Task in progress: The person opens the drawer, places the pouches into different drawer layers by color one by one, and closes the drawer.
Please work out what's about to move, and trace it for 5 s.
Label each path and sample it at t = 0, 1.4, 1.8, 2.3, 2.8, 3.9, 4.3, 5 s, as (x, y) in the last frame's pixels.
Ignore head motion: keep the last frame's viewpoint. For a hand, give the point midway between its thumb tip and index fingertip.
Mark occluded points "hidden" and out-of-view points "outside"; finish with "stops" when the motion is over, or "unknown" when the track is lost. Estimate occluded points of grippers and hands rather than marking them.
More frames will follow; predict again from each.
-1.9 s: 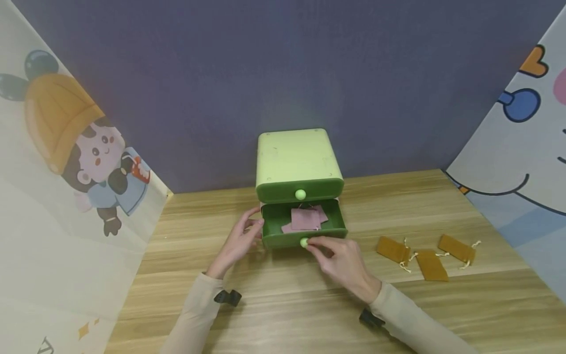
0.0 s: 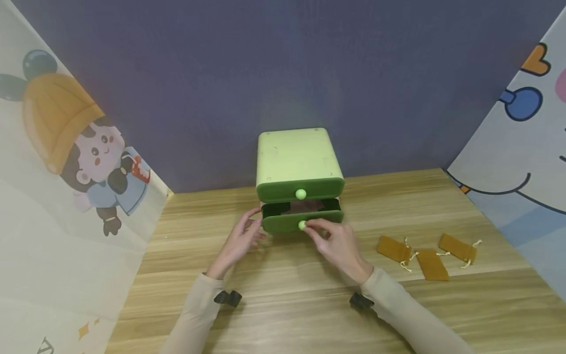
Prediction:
green drawer with round knob: (302, 220) (300, 212) stops
right hand: (307, 230) (305, 218) (305, 216) (306, 216) (306, 219) (301, 229) (301, 232) (303, 237)

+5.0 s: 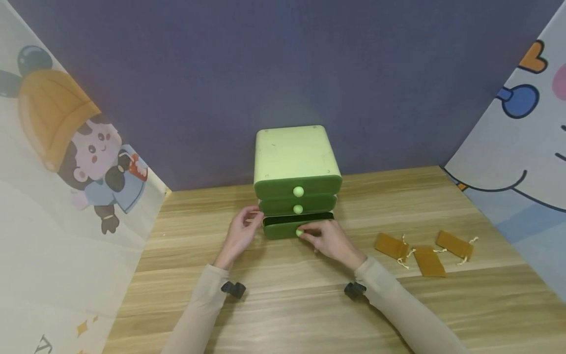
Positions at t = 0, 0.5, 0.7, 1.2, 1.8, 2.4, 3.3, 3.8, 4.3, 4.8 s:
green drawer with round knob: (298, 228) (298, 231) (299, 233) (299, 235) (300, 238) (300, 240) (301, 243) stops
right hand: (301, 234) (301, 241) (302, 243) (302, 248) (303, 253) (303, 256) (304, 265) (305, 269) (312, 269) (330, 257)

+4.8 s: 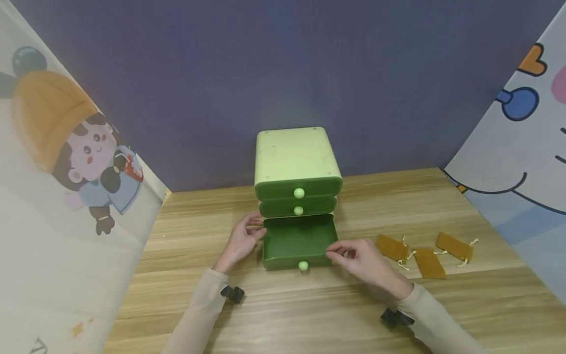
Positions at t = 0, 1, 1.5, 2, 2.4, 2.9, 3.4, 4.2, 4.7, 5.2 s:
orange-brown drawstring pouch: (392, 248) (388, 246) (386, 246) (385, 246) (385, 247) (385, 245) (381, 242) (372, 238) (364, 236) (352, 232)
right hand: (330, 258) (371, 242) (388, 245) (389, 248) (389, 250) (388, 245) (383, 241) (373, 236) (365, 234) (353, 232)

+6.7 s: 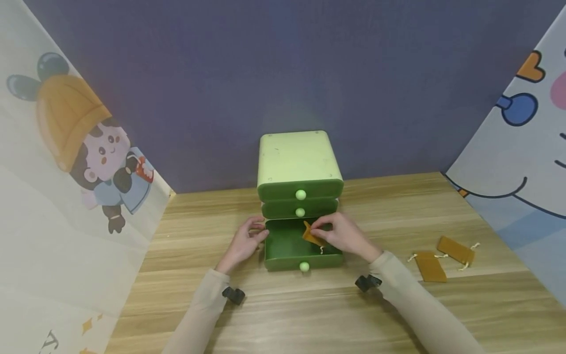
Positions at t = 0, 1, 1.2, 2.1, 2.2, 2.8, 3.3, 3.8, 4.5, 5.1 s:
orange-brown drawstring pouch: (314, 235) (299, 244) stops
right hand: (313, 234) (312, 233) (316, 233) (335, 236) (338, 236) (351, 240) (361, 240) (375, 244) (396, 249) (406, 246)

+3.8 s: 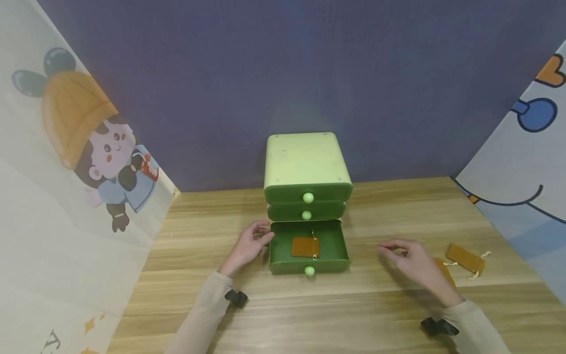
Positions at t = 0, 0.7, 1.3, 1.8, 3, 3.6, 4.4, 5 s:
right hand: (383, 250) (404, 255) (415, 253) (428, 262) (440, 269) (441, 270) (441, 268) (437, 264)

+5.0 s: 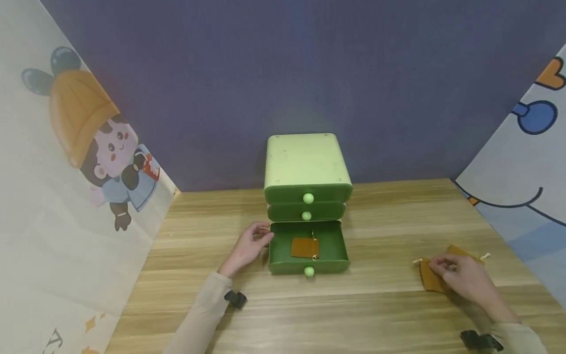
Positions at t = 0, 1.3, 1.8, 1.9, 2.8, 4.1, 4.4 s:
orange-brown drawstring pouch: (432, 275) (410, 265) (398, 258) (393, 257) (366, 249) (329, 240) (322, 242)
right hand: (436, 265) (415, 256) (402, 250) (396, 249) (369, 241) (333, 234) (326, 236)

